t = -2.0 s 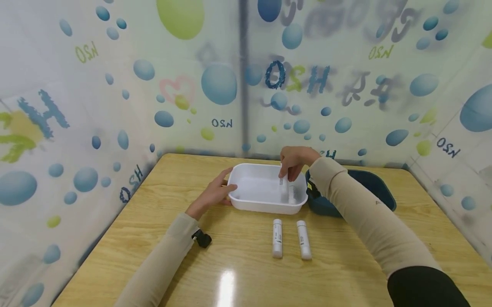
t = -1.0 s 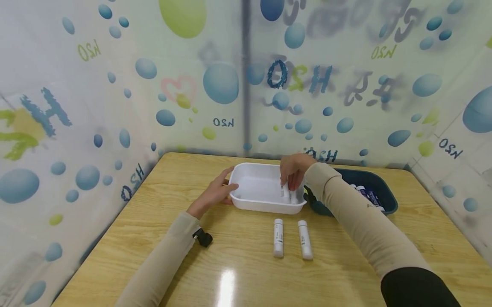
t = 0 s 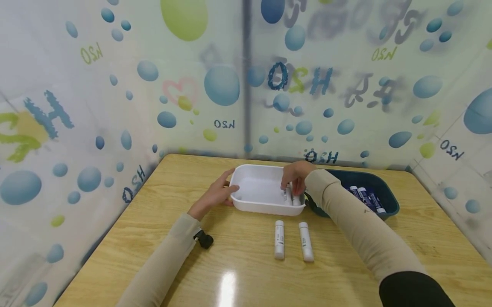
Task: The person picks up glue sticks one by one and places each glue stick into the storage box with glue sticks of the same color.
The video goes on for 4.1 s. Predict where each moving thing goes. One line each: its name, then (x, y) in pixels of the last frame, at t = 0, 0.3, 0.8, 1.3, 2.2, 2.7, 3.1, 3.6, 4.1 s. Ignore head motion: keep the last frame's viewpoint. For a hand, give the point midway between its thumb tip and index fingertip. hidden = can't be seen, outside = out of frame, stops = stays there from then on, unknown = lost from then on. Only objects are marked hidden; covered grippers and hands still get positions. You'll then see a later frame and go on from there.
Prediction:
right hand: (281, 188) (277, 185) (276, 177) (286, 188) (296, 218) (298, 225) (296, 227) (293, 230) (295, 234)

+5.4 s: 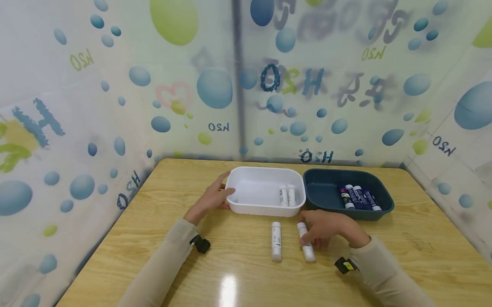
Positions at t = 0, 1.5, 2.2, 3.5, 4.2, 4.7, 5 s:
white glue stick: (306, 242) (307, 238) (307, 236) (306, 220) (307, 200) (303, 187) (300, 179)
right hand: (295, 235) (296, 233) (296, 232) (295, 215) (296, 193) (292, 180) (289, 174)

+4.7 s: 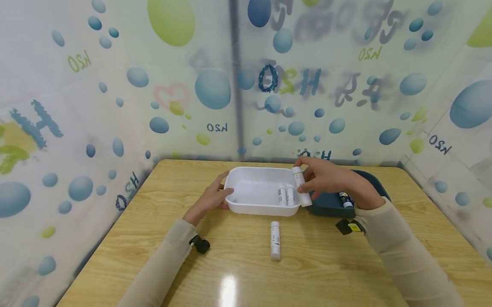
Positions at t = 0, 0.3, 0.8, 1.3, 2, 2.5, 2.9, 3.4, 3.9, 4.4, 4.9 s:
white glue stick: (301, 186) (298, 179) (289, 164) (284, 155) (276, 147) (275, 159) (272, 174) (273, 191) (273, 192) (274, 194) (274, 196)
right hand: (290, 180) (287, 173) (280, 159) (274, 149) (267, 142) (268, 156) (267, 167) (266, 179) (267, 181) (269, 185) (271, 188)

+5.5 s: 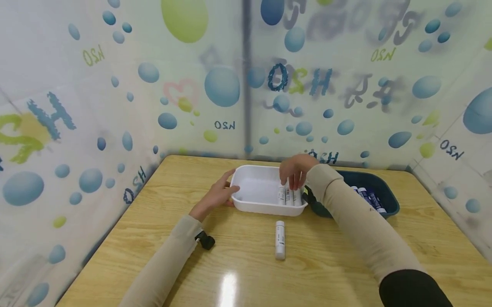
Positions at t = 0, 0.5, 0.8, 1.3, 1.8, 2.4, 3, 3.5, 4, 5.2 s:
right hand: (279, 184) (283, 182) (290, 188) (296, 204) (289, 219) (280, 229) (272, 230) (273, 235) (270, 239) (272, 243)

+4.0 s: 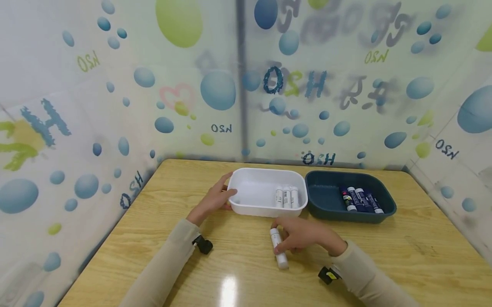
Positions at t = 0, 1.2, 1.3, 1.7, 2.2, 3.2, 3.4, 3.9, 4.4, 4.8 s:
white glue stick: (279, 248) (282, 249) (282, 248) (282, 247) (283, 245) (287, 225) (286, 214) (283, 190) (282, 170) (278, 152)
right hand: (268, 242) (270, 246) (270, 245) (270, 243) (271, 240) (276, 220) (277, 208) (275, 186) (273, 164) (270, 146)

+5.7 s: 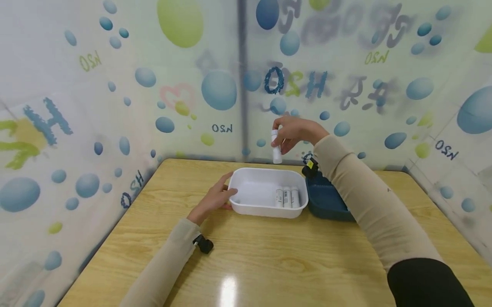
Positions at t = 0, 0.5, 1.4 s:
white glue stick: (276, 147) (274, 163) (272, 190)
right hand: (268, 139) (269, 156) (265, 179)

